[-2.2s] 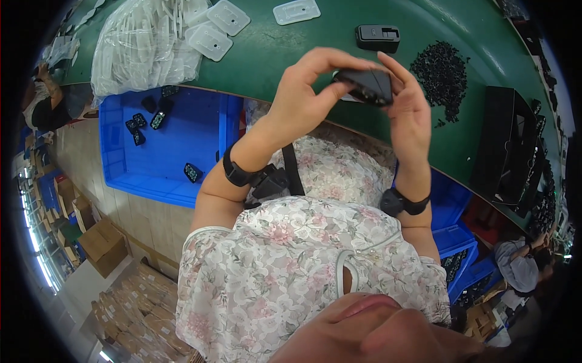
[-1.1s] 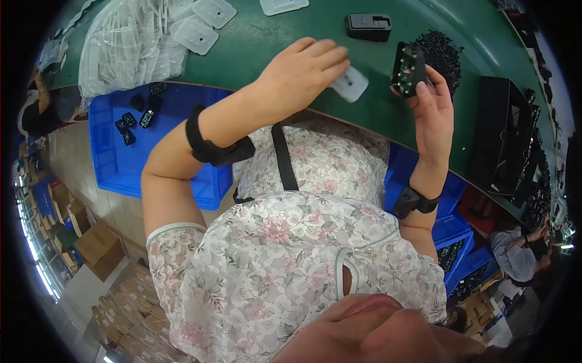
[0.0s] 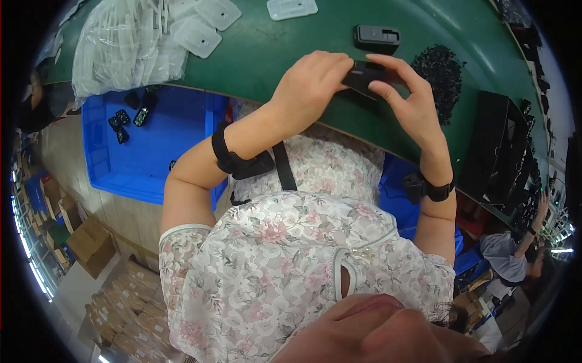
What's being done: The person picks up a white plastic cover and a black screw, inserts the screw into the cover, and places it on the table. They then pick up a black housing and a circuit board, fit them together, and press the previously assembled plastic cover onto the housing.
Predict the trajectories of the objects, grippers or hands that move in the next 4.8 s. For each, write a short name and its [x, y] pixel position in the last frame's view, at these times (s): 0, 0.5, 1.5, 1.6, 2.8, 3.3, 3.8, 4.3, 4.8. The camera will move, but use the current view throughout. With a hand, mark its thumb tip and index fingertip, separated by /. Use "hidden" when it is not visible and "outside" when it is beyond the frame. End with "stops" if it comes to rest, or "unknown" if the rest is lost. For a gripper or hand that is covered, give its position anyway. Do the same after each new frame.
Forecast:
black housing with circuit board: [366, 78] outside outside stops
white plastic cover: hidden [446, 1] outside stops
white plastic cover: [292, 7] [292, 7] [309, 14] [311, 15] [384, 71] [368, 71] [367, 75] [366, 69] [363, 71]
small black screw: hidden hidden hidden hidden [427, 63] [381, 71] [373, 76] [364, 74] [358, 77]
left hand: [342, 89]/[350, 62] [342, 24]/[339, 9] [306, 25]/outside [305, 25]/outside [369, 67]/[381, 64] [349, 73]/[366, 63] [358, 79]/[372, 73] [352, 74]/[356, 60] [352, 78]/[352, 75]
right hand: [376, 84]/[373, 57] outside [443, 49]/[448, 35] [441, 59]/[447, 47] [436, 65]/[436, 60] [394, 78]/[389, 69] [378, 79]/[384, 68] [372, 86]/[378, 85] [362, 85]/[372, 83]

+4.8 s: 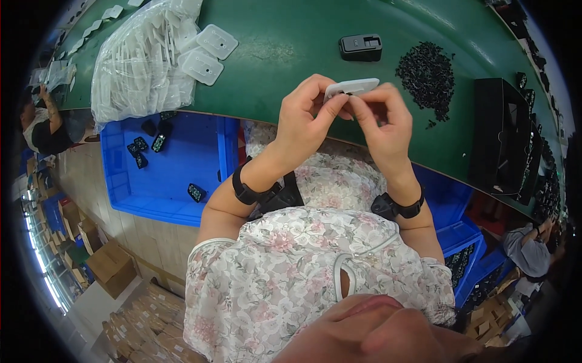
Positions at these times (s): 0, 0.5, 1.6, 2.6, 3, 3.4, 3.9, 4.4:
black housing with circuit board: [360, 47] [360, 47] [316, 62] [318, 13] outside outside outside outside
white plastic cover: [352, 88] [347, 95] [319, 75] [339, 22] outside outside outside outside
small black screw: [348, 93] [338, 94] hidden [339, 22] outside outside hidden hidden
white plastic cover: [216, 42] [216, 42] [216, 42] [216, 42] [216, 42] [216, 42] [216, 42] [256, 44]
left hand: [342, 96]/[343, 93] [332, 97]/[339, 93] [291, 74]/[302, 43] [316, 37]/[312, 28] [280, 55]/[258, 28] [230, 86]/[217, 68] [229, 54]/[237, 28] [258, 36]/[259, 32]
right hand: [354, 101]/[363, 97] [345, 101]/[359, 94] [342, 67]/[328, 44] [333, 25]/[332, 8] outside outside outside [441, 93]/[445, 84]

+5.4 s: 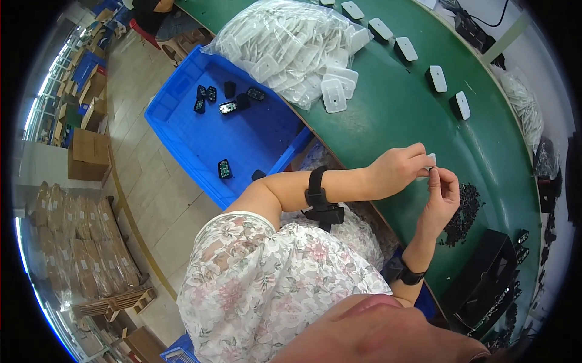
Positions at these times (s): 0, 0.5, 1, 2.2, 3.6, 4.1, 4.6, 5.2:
white plastic cover: [430, 162] [409, 170] [418, 171] [396, 161] [407, 171] [415, 171] [424, 172] [477, 132]
small black screw: [431, 168] [415, 168] [413, 171] [399, 158] hidden hidden hidden hidden
black housing with circuit board: hidden hidden hidden hidden [432, 177] [411, 174] [428, 162] hidden
left hand: [426, 173]/[431, 164] [408, 167]/[412, 163] [406, 173]/[410, 169] [401, 145]/[405, 142] [390, 162]/[415, 154] [382, 163]/[409, 164] [411, 169]/[416, 156] [329, 105]/[353, 94]
right hand: [434, 170]/[434, 169] [420, 174]/[421, 172] [417, 177]/[421, 179] [459, 228]/[470, 220] [430, 189]/[442, 174] [411, 186]/[418, 170] [435, 173]/[439, 161] [483, 127]/[484, 122]

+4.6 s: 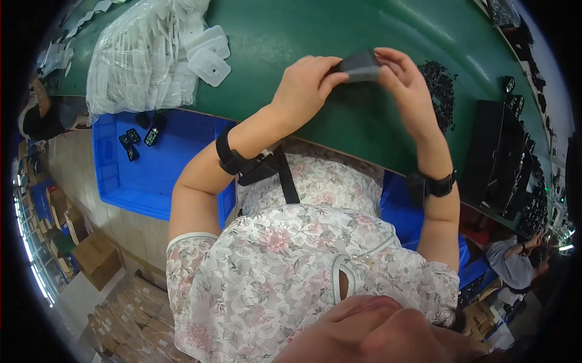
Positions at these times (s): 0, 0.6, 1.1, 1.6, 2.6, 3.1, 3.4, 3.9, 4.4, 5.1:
white plastic cover: [361, 74] outside hidden hidden hidden hidden hidden hidden outside outside
black housing with circuit board: [358, 62] hidden hidden hidden hidden hidden hidden hidden outside outside
white plastic cover: [210, 67] [210, 67] [220, 47] [328, 68] [365, 90] [366, 101] [364, 83] [361, 87] [363, 98] [274, 73]
small black screw: hidden hidden hidden hidden [378, 91] [366, 91] [362, 87] hidden hidden [274, 66]
left hand: [344, 78]/[343, 60] [203, 83]/[215, 54] [216, 80]/[230, 61] [318, 66]/[312, 57] [348, 89]/[364, 79] [353, 92]/[362, 85] [350, 85]/[353, 72] [352, 95]/[350, 94] [350, 101]/[350, 100] [272, 45]/[276, 48]
right hand: [376, 69]/[374, 50] outside [447, 33]/[451, 24] [419, 88]/[422, 86] [379, 93]/[376, 77] [376, 96]/[380, 88] [373, 94]/[379, 92] [359, 99]/[365, 97] [360, 106]/[371, 98] [511, 91]/[517, 88]

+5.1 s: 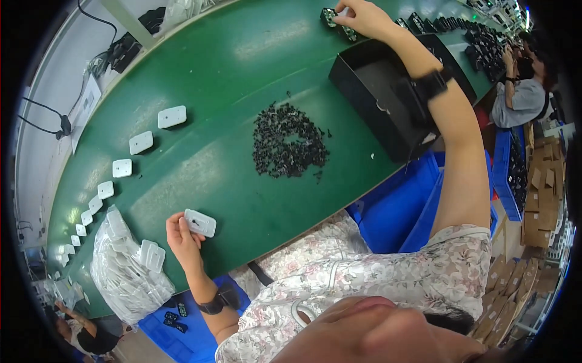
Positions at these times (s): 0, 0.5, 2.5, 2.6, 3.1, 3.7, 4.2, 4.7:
white plastic cover: [200, 222] [203, 224] [197, 155] [202, 110] [212, 86] [188, 112] stops
small black screw: [195, 221] [201, 222] [204, 139] [209, 99] hidden hidden hidden hidden
black housing with circuit board: [329, 16] [341, 15] [191, 150] [197, 109] [217, 92] [191, 115] stops
white plastic cover: [152, 256] [152, 256] [152, 256] [153, 252] [155, 240] [205, 216] [237, 196] [234, 196]
small black screw: hidden hidden hidden hidden hidden hidden [245, 180] [233, 181]
left hand: [181, 212]/[185, 209] [209, 221]/[182, 216] [200, 193]/[189, 186] [172, 222]/[160, 215] [163, 242]/[155, 227] [200, 216]/[196, 208] [241, 187]/[238, 180] [233, 187]/[231, 178]
right hand: [343, 23]/[346, 12] [332, 20]/[333, 7] [202, 142]/[196, 131] [206, 96]/[203, 88] [217, 75]/[218, 73] [269, 142]/[269, 135] [247, 172]/[247, 172] [240, 178]/[236, 177]

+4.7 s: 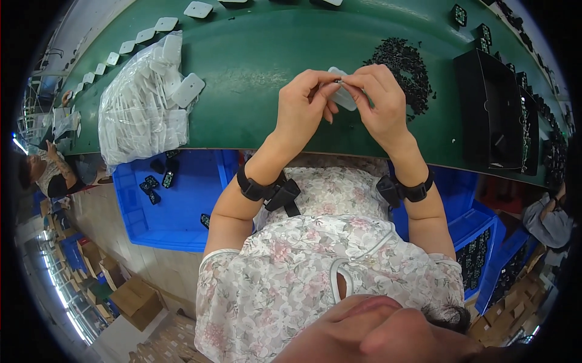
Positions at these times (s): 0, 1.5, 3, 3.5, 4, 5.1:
white plastic cover: [342, 89] [323, 86] [302, 89] [321, 60] [341, 32] hidden
small black screw: [339, 81] [315, 83] hidden hidden hidden hidden
black housing with circuit board: hidden hidden [304, 75] [309, 85] [332, 22] hidden
left hand: [332, 87]/[336, 77] [299, 80]/[311, 75] [277, 94]/[285, 68] [289, 108]/[303, 82] [310, 64]/[300, 48] [190, 94]/[191, 91]
right hand: [351, 81]/[350, 77] [336, 79]/[347, 68] [322, 77]/[307, 57] [326, 89]/[308, 71] [343, 33]/[339, 16] [371, 142]/[365, 132]

